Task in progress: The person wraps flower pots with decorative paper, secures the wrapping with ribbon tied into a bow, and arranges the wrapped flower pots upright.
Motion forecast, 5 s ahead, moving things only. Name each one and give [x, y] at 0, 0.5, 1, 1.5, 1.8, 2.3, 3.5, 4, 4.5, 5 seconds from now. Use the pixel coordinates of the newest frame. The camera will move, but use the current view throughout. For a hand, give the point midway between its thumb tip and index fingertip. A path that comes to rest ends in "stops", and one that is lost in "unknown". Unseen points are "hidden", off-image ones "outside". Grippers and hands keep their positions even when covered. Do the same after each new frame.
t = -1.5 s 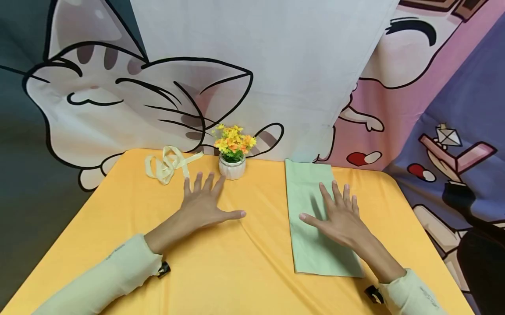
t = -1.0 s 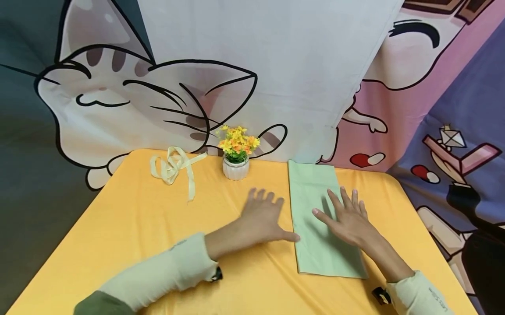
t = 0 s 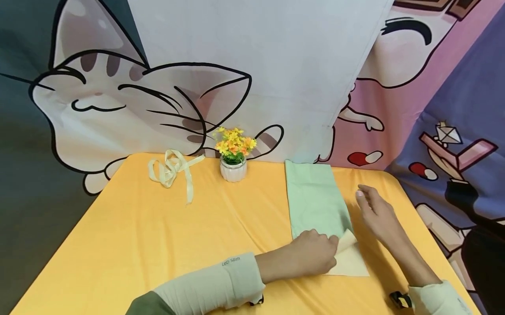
green and cream wrapping paper: [318, 215] [319, 215] [320, 216] [302, 214] [293, 214] [294, 217] [301, 218] stops
left hand: [327, 257] [313, 244] [299, 240] [267, 247] [254, 251] [260, 201] [270, 215] [271, 216] [271, 216] [238, 174]
right hand: [357, 193] [351, 253] [341, 262] [340, 261] [342, 262] [326, 235] [328, 238] [337, 258] [348, 266] [349, 266]

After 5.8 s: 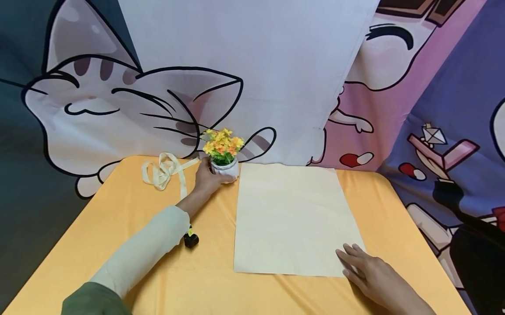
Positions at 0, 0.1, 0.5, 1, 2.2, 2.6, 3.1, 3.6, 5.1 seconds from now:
white pot with yellow flowers: [224, 159] [223, 158] [260, 162] [309, 189] [345, 202] [345, 202] [341, 201] [341, 201] [335, 201]
left hand: [224, 167] [222, 164] [255, 172] [297, 196] [334, 200] [330, 198] [274, 222] [265, 224] [238, 192]
right hand: [340, 265] [340, 265] [340, 265] [340, 265] [339, 266] [340, 266] [340, 264] [342, 248] [332, 198]

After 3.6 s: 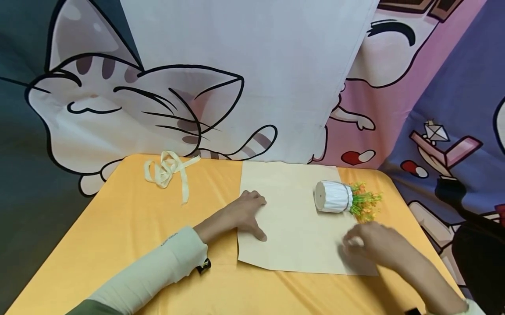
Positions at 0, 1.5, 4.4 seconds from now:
green and cream wrapping paper: [297, 217] [296, 217] [345, 197]
left hand: [266, 222] [239, 190] [323, 187]
right hand: [343, 246] [333, 195] unknown

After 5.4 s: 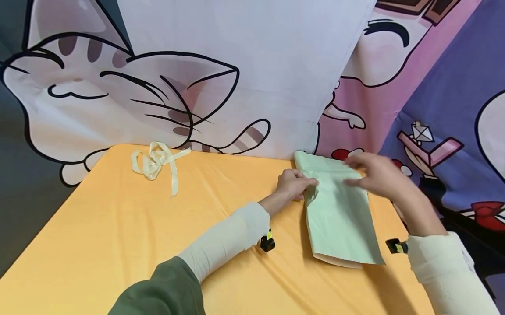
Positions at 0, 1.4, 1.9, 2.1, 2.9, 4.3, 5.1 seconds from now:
green and cream wrapping paper: [339, 208] [339, 201] [331, 187] [323, 187] [314, 185] [250, 184] [245, 186]
left hand: [313, 182] [321, 179] [318, 191] [316, 199] [302, 192] [239, 196] [213, 177]
right hand: [345, 176] [314, 207] [327, 203] [328, 198] [319, 191] [246, 183] [239, 184]

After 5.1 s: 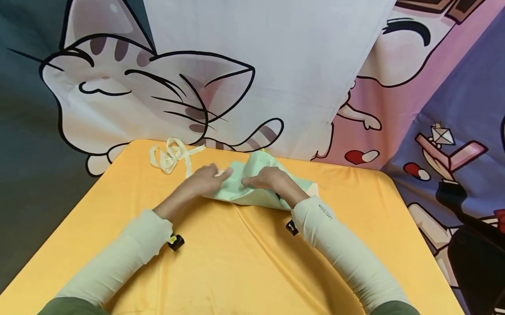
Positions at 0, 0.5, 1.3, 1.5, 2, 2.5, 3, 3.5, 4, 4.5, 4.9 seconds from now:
green and cream wrapping paper: [256, 184] [254, 182] [260, 183] [257, 184] [256, 182] [267, 186] [270, 187] [270, 185] [271, 185] stops
left hand: [226, 173] [214, 181] [230, 162] [224, 163] [226, 161] [246, 159] [255, 162] [267, 177] [264, 173] [265, 174] [268, 174]
right hand: [251, 182] [250, 181] [252, 183] [253, 181] [262, 176] [267, 178] [266, 176] [267, 177] [270, 178] [291, 190] [289, 190]

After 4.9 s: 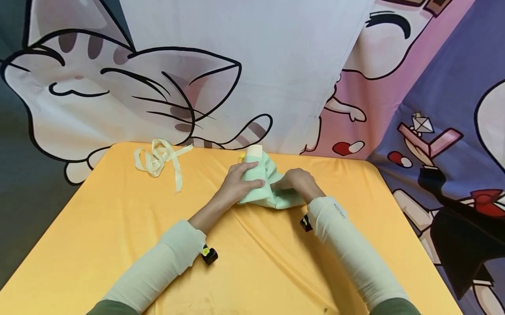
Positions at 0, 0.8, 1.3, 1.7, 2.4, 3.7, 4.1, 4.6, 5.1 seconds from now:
green and cream wrapping paper: [267, 182] [271, 182] [276, 181] [276, 181] [276, 183] [268, 179] [261, 178] [257, 180] [253, 179]
left hand: [260, 171] [260, 171] [259, 171] [258, 171] [260, 171] [260, 171] [261, 171] [246, 158] [241, 157]
right hand: [280, 186] [285, 185] [293, 167] [294, 168] [302, 187] [278, 167] [265, 167] [265, 163] [256, 164]

